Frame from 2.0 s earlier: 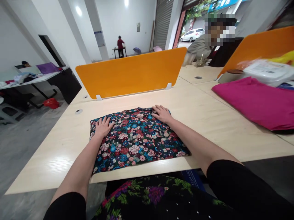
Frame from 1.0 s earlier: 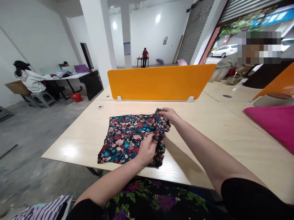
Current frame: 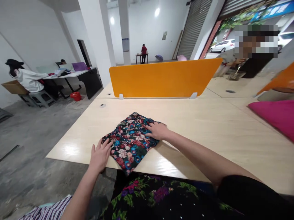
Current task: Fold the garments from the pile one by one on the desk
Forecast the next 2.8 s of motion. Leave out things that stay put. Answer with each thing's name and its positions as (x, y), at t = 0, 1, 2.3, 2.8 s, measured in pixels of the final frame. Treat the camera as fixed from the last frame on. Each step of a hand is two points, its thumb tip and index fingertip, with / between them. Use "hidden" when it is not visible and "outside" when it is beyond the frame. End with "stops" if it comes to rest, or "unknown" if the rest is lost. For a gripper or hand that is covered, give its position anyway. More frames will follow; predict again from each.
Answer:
dark floral garment: (131, 141) (135, 145) (137, 144) (101, 175)
left hand: (109, 149)/(113, 143) (121, 146)/(120, 138) (110, 144)/(105, 142) (72, 191)/(69, 175)
right hand: (144, 134)/(144, 126) (142, 128)/(138, 123) (148, 129)/(152, 125) (105, 163)/(105, 155)

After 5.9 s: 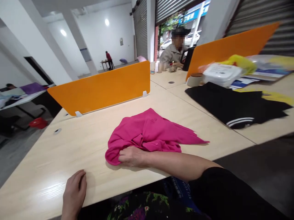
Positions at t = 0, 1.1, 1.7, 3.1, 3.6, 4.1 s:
pink long-sleeved buttoned shirt: hidden (149, 131) (141, 143) (133, 147) (120, 157) (120, 132)
left hand: (85, 176)/(86, 172) (93, 167)/(91, 162) (106, 138)/(109, 137) (115, 180)/(115, 171) (105, 174)/(107, 174) (63, 147)/(67, 140)

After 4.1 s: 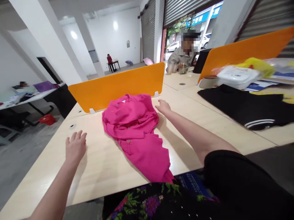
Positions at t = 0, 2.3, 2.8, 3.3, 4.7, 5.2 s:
pink long-sleeved buttoned shirt: (136, 128) (140, 143) (137, 142) (139, 138) (135, 140) (135, 137)
right hand: (156, 105)/(157, 102) (164, 137)/(165, 140) (132, 116)/(130, 116) (178, 111)/(179, 110) (150, 125)/(149, 119) (148, 118)/(147, 115)

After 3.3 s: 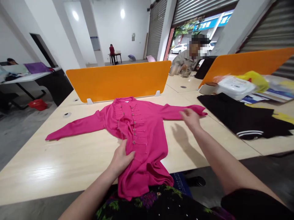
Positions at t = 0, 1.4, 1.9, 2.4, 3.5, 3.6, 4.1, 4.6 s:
pink long-sleeved buttoned shirt: (137, 134) (131, 136) (132, 133) (131, 130) (133, 134) (133, 135) (130, 138) (133, 138)
left hand: (135, 151)/(134, 140) (95, 135)/(91, 136) (105, 122)/(105, 119) (108, 113)/(103, 109) (110, 147)/(108, 140) (104, 149)/(100, 142) (115, 187)/(119, 177) (110, 165)/(111, 164)
right hand: (178, 112)/(179, 111) (148, 122)/(147, 117) (147, 115)/(146, 113) (141, 109)/(143, 105) (161, 141)/(158, 143) (162, 139)/(160, 141) (155, 177)/(149, 161) (167, 143)/(158, 145)

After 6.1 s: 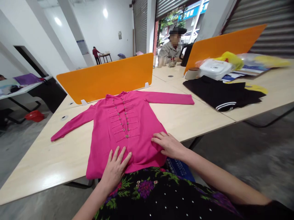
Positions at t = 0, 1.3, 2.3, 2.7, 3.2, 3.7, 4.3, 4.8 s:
left hand: (122, 164)/(132, 154) (114, 146)/(115, 137) (110, 120)/(108, 116) (126, 132)/(125, 125) (127, 132)/(126, 125) (127, 133)/(126, 125) (126, 132)/(124, 124) (124, 132)/(126, 127)
right hand: (160, 150)/(151, 142) (147, 122)/(145, 116) (136, 106)/(137, 103) (124, 101)/(126, 101) (124, 100)/(124, 101) (116, 100)/(118, 101) (138, 102)/(142, 99) (141, 112)/(141, 108)

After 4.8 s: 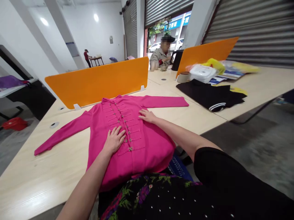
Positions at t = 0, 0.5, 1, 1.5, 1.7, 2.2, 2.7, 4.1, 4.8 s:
pink long-sleeved buttoned shirt: (126, 134) (127, 134) (129, 132) (128, 134) (129, 135) (128, 133) (132, 135) (126, 133) (124, 128)
left hand: (124, 136)/(125, 131) (123, 135)/(123, 129) (123, 135)/(123, 133) (131, 151)/(132, 149) (137, 137)/(137, 139) (132, 106)/(133, 107) (134, 94)/(132, 88) (128, 126)/(126, 120) (129, 127)/(127, 120)
right hand: (140, 115)/(139, 111) (165, 130)/(165, 132) (166, 135)/(167, 135) (147, 149)/(145, 149) (153, 142)/(151, 141) (170, 143)/(165, 141) (208, 142)/(200, 139) (134, 104)/(131, 103) (129, 96)/(128, 97)

